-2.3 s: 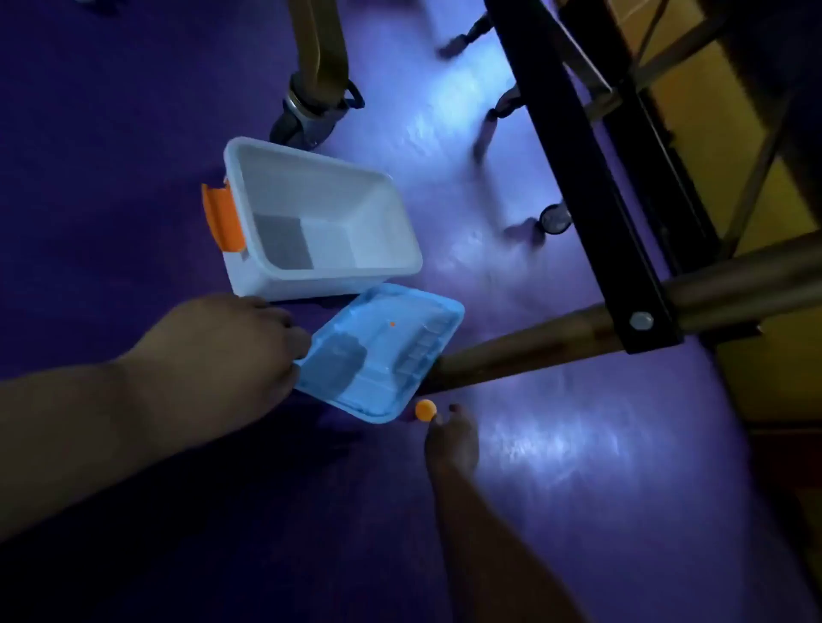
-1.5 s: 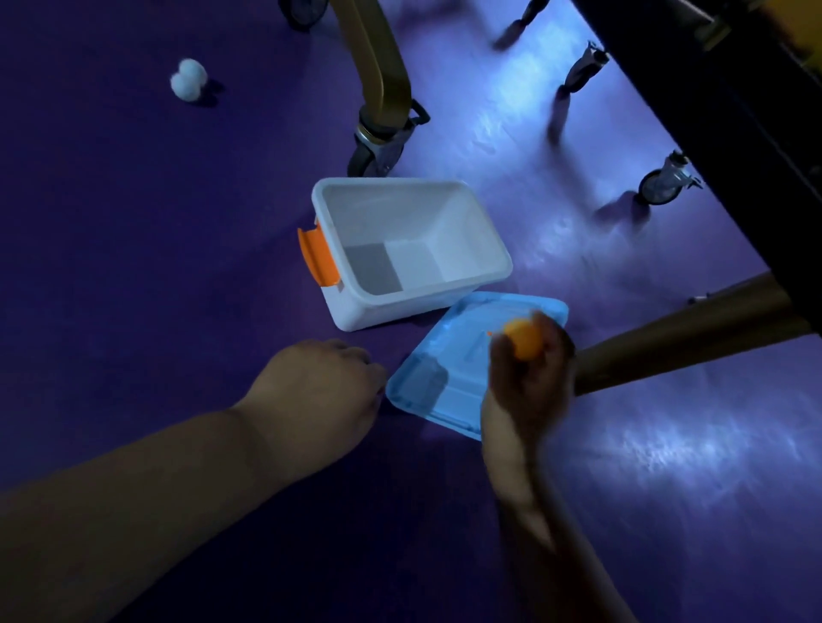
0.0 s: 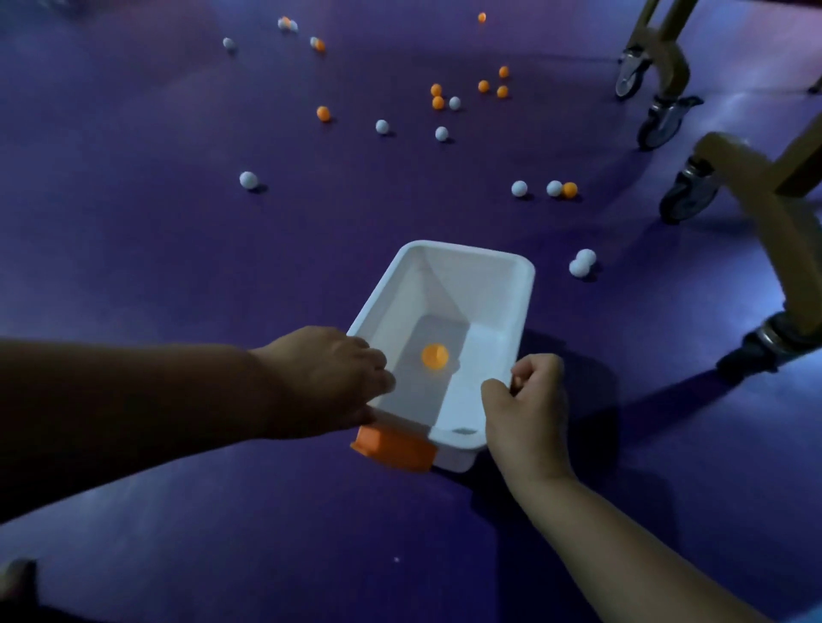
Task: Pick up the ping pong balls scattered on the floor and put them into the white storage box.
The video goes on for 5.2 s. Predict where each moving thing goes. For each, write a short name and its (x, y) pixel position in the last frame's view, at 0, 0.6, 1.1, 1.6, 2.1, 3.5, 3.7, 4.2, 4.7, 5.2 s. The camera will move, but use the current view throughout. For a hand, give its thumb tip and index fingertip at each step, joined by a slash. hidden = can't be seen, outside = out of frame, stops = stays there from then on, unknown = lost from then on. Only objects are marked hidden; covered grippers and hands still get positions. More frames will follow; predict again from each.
white storage box with orange latches: (443, 349) (157, 257) (131, 254) (101, 253) (101, 253) (156, 222) (200, 197) (348, 174) (444, 181) (469, 186)
orange ping pong ball: (435, 356) (62, 230) outside outside outside outside (8, 159) (259, 124) (428, 121) (472, 132)
white ping pong ball: hidden (72, 379) (72, 379) (72, 379) (19, 357) (188, 225) (209, 205) (349, 195) (454, 195) (480, 192)
white ping pong ball: hidden outside outside outside hidden (160, 271) (195, 255) (339, 245) (455, 237) (485, 249)
left hand: (383, 412)/(407, 382) (152, 339)/(154, 341) (62, 325)/(80, 298) outside outside (112, 245)/(110, 249) (154, 214)/(152, 218) (307, 183)/(306, 183) (408, 198)/(404, 197) (429, 201)/(428, 199)
right hand: (496, 381)/(513, 373) (239, 284)/(245, 272) (219, 286)/(227, 260) (5, 374)/outside outside (183, 248)/(189, 242) (231, 216)/(235, 217) (383, 188)/(380, 193) (543, 210)/(541, 215) (561, 250)/(592, 260)

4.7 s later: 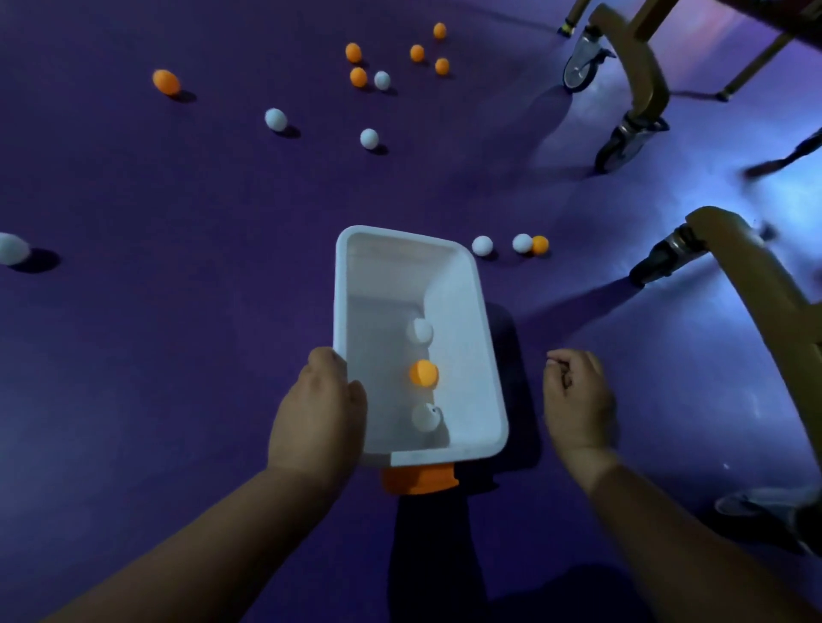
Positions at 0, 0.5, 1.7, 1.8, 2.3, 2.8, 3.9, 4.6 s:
white storage box with orange latches: (415, 349) (449, 329) (449, 332) (448, 330) (447, 330) (395, 255) (391, 240) (318, 178)
orange ping pong ball: (424, 374) (496, 325) (434, 325) (437, 325) (453, 322) (393, 273) (385, 221) (310, 116)
white ping pong ball: (420, 331) (460, 305) (404, 307) (411, 307) (430, 310) (373, 276) hidden hidden
white ping pong ball: (426, 416) (469, 406) (391, 358) (391, 356) (396, 354) (357, 337) (391, 288) (305, 231)
white ping pong ball: (565, 384) (565, 384) (573, 338) (560, 334) (424, 378) (378, 317) hidden hidden
white ping pong ball: (569, 366) (569, 366) (557, 311) (539, 303) (466, 398) (399, 331) hidden hidden
white ping pong ball: (482, 245) (482, 245) (482, 245) (482, 245) (482, 245) (482, 245) (469, 205) hidden
left hand: (346, 372)/(339, 376) (380, 351)/(378, 351) (371, 355)/(370, 355) (369, 356)/(368, 354) (379, 355)/(370, 358) (339, 273)/(325, 284) (321, 264)/(320, 264) (248, 187)/(236, 186)
right hand: (557, 362)/(549, 361) (553, 372)/(589, 387) (549, 315)/(567, 308) (532, 311)/(548, 295) (537, 282)/(526, 274) (493, 257)/(482, 245) (481, 223)/(472, 180) (381, 189)/(383, 148)

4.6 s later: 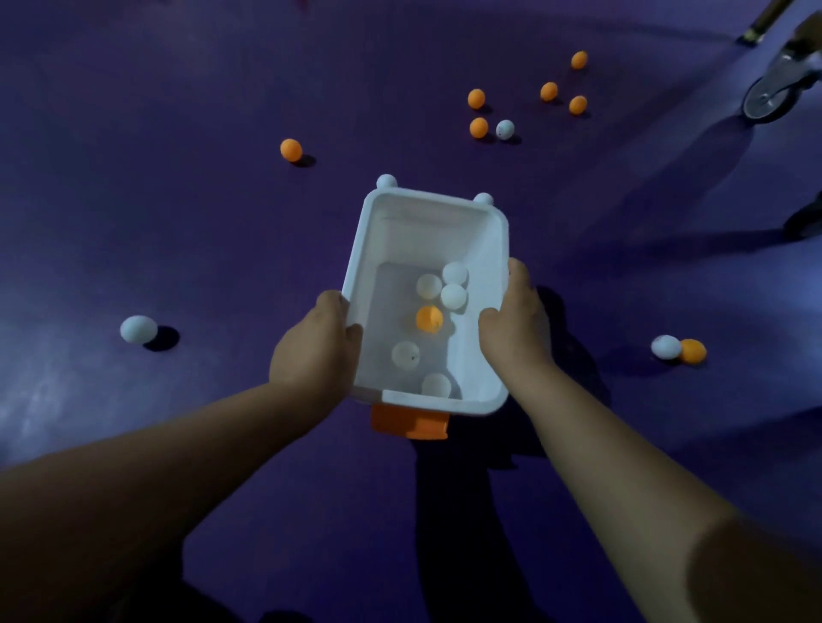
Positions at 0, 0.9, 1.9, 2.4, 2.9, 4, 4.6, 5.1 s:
white storage box with orange latches: (428, 304) (388, 313) (385, 324) (394, 336) (425, 298) (425, 289) stops
orange ping pong ball: (429, 319) (384, 321) (399, 328) (405, 340) (400, 310) hidden hidden (395, 300)
white ping pong ball: (406, 355) (380, 301) (386, 301) (385, 304) (424, 340) hidden hidden (405, 282)
white ping pong ball: (665, 347) (665, 347) (665, 347) (665, 347) (665, 347) (665, 347) (654, 327) (460, 263)
orange ping pong ball: (692, 351) (692, 351) (692, 351) (692, 351) hidden (691, 371) (657, 364) (452, 293)
left hand: (352, 316)/(340, 316) (145, 332)/(150, 322) (335, 219)/(346, 199) (391, 158)/(408, 146) (424, 184)/(441, 176) (598, 259)/(577, 274) (580, 243)/(558, 257) (443, 172)/(433, 184)
right hand: (499, 310)/(506, 259) (438, 304)/(453, 257) (444, 304)/(459, 256) (430, 279)/(450, 232) (524, 254)/(520, 236) (694, 366)/(693, 344) (641, 316)/(652, 318) (486, 239)/(482, 205)

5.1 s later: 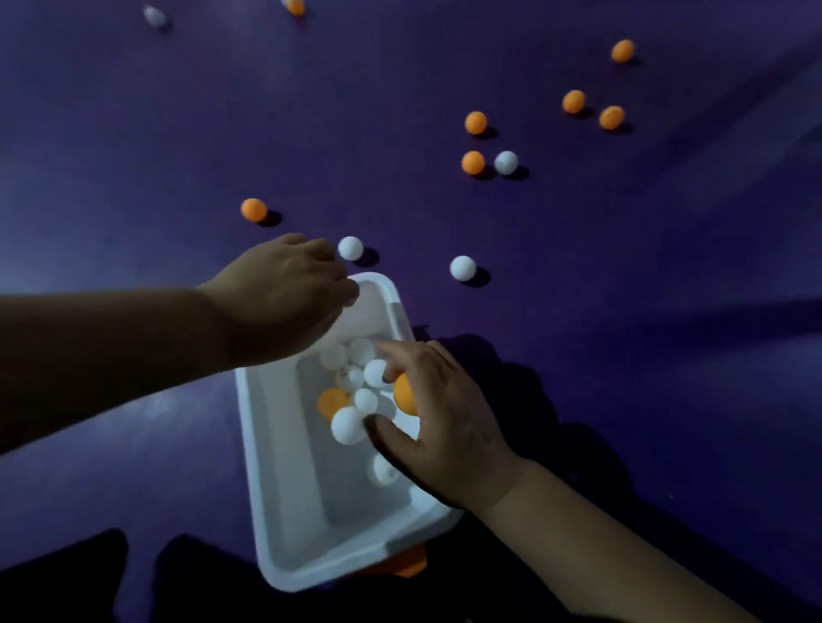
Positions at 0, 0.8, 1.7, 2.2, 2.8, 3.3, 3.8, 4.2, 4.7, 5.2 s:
white storage box with orange latches: (344, 437) (344, 437) (344, 437) (344, 437) (344, 437) (372, 399) (367, 237) (372, 219) stops
orange ping pong ball: (333, 403) (333, 403) (333, 403) (333, 403) (333, 403) (346, 428) (364, 282) (361, 239) (358, 224) (358, 224)
white ping pong ball: (348, 425) (388, 443) hidden hidden hidden hidden hidden hidden hidden hidden
orange ping pong ball: (406, 393) (376, 478) (376, 478) (376, 478) (376, 478) (367, 468) (389, 302) (381, 251) (361, 234) (361, 234)
white ping pong ball: (462, 267) (459, 268) (372, 242) (352, 229) hidden hidden hidden hidden hidden hidden
white ping pong ball: (351, 248) (351, 248) (352, 239) (318, 229) (338, 306) hidden hidden hidden hidden hidden
orange ping pong ball: (254, 209) (254, 209) (254, 209) (277, 217) (310, 298) (359, 385) (372, 265) (365, 228) stops
white ping pong ball: (506, 162) (506, 162) (506, 162) (506, 162) (506, 162) (506, 162) (506, 162) (502, 162) (487, 163) (434, 123)
orange ping pong ball: (473, 162) (473, 162) (473, 162) (473, 162) (473, 162) (473, 162) (473, 162) (473, 162) (471, 158) (406, 123)
left hand: (338, 297)/(335, 304) (289, 296)/(307, 301) (255, 223)/(266, 214) (275, 219)/(270, 195) (293, 302)/(316, 268) (324, 273)/(339, 247) (299, 169)/(298, 166) (298, 153)/(297, 144) stops
right hand: (366, 412)/(378, 350) (451, 271)/(456, 242) (335, 243)/(347, 231) (290, 235)/(302, 215) (320, 313)/(320, 263) (419, 248)/(412, 240) (491, 169)/(481, 166) (490, 167)/(494, 145) (461, 153)/(475, 144) (394, 121)/(392, 96)

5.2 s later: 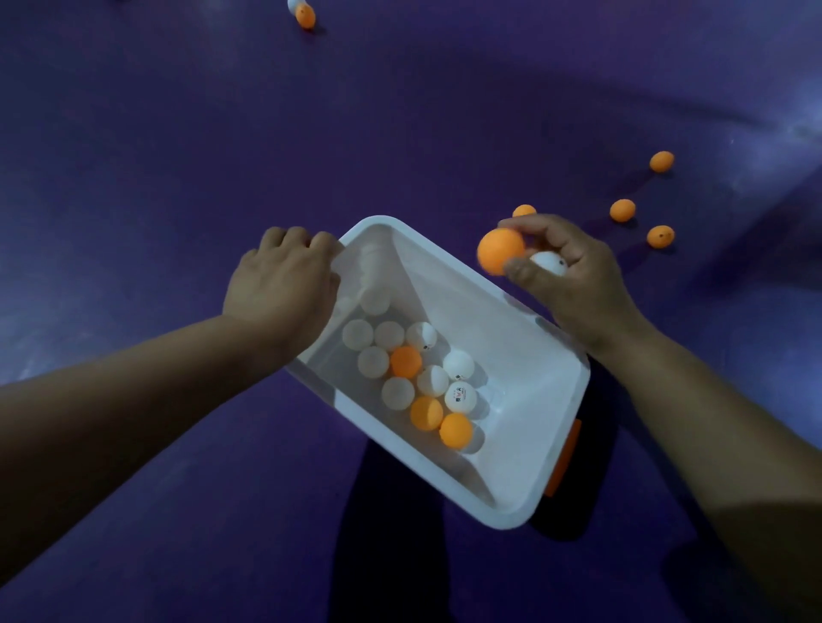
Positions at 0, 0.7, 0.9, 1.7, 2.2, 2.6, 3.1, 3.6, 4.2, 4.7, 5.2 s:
white storage box with orange latches: (437, 372) (437, 372) (437, 372) (437, 372) (437, 372) (432, 372) (323, 71) hidden hidden outside (618, 25)
orange ping pong ball: (426, 412) (426, 412) (426, 412) (426, 412) (426, 412) (446, 415) hidden hidden hidden outside (618, 28)
orange ping pong ball: (456, 430) (456, 430) (456, 430) (456, 430) (456, 430) (452, 456) hidden hidden hidden outside (622, 18)
orange ping pong ball: (501, 251) (416, 422) (416, 422) (416, 422) (416, 422) (413, 423) hidden hidden hidden hidden hidden
orange ping pong ball: (524, 212) (524, 212) (524, 212) (484, 208) (510, 200) (449, 353) hidden hidden hidden hidden hidden
left hand: (331, 263)/(328, 240) (368, 249)/(412, 198) (362, 247)/(410, 196) (363, 250)/(408, 195) (350, 240)/(373, 199) (338, 249)/(350, 199) unknown
right hand: (502, 259)/(507, 226) (515, 234)/(509, 223) (497, 245)/(499, 221) (492, 236)/(477, 194) (490, 191)/(497, 184) (498, 324)/(508, 313) outside unknown

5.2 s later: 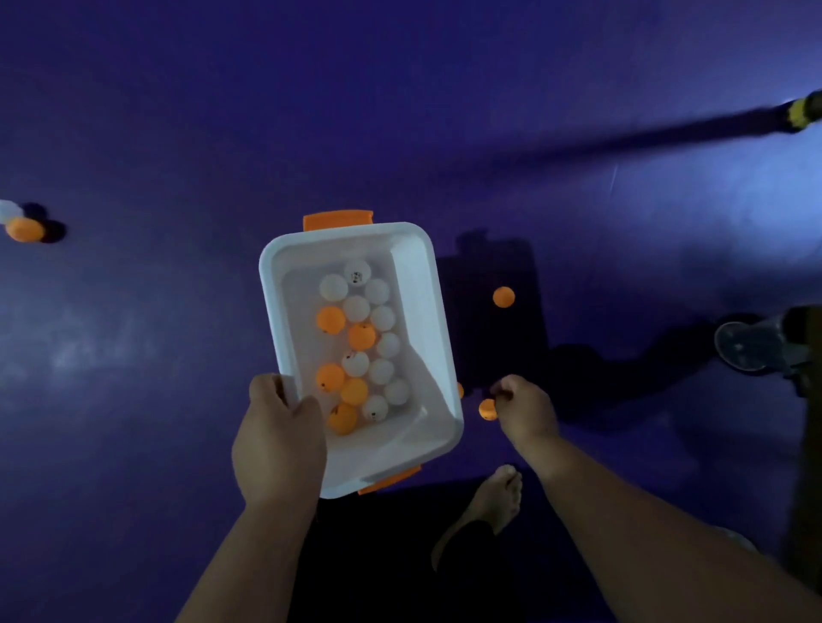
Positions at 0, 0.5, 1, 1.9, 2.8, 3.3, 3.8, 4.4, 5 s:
white storage box with orange latches: (362, 356) (364, 358) (352, 349) (384, 327) (143, 277) outside outside outside outside
orange ping pong ball: (353, 390) (354, 387) (353, 382) (383, 361) (151, 340) outside outside outside outside
orange ping pong ball: (343, 419) (342, 409) (343, 402) (375, 382) (159, 383) outside outside outside outside
orange ping pong ball: (460, 390) (460, 390) (459, 368) hidden hidden hidden hidden hidden hidden
orange ping pong ball: (503, 297) (503, 297) (503, 297) (496, 296) (142, 287) outside outside outside outside
left hand: (299, 398)/(292, 393) (314, 384)/(310, 380) (311, 379)/(303, 379) (337, 357)/(331, 354) outside outside outside outside outside
right hand: (501, 392)/(490, 390) (484, 403)/(482, 397) (445, 374)/(460, 363) (498, 303)/(488, 287) (142, 179)/(83, 135) unknown

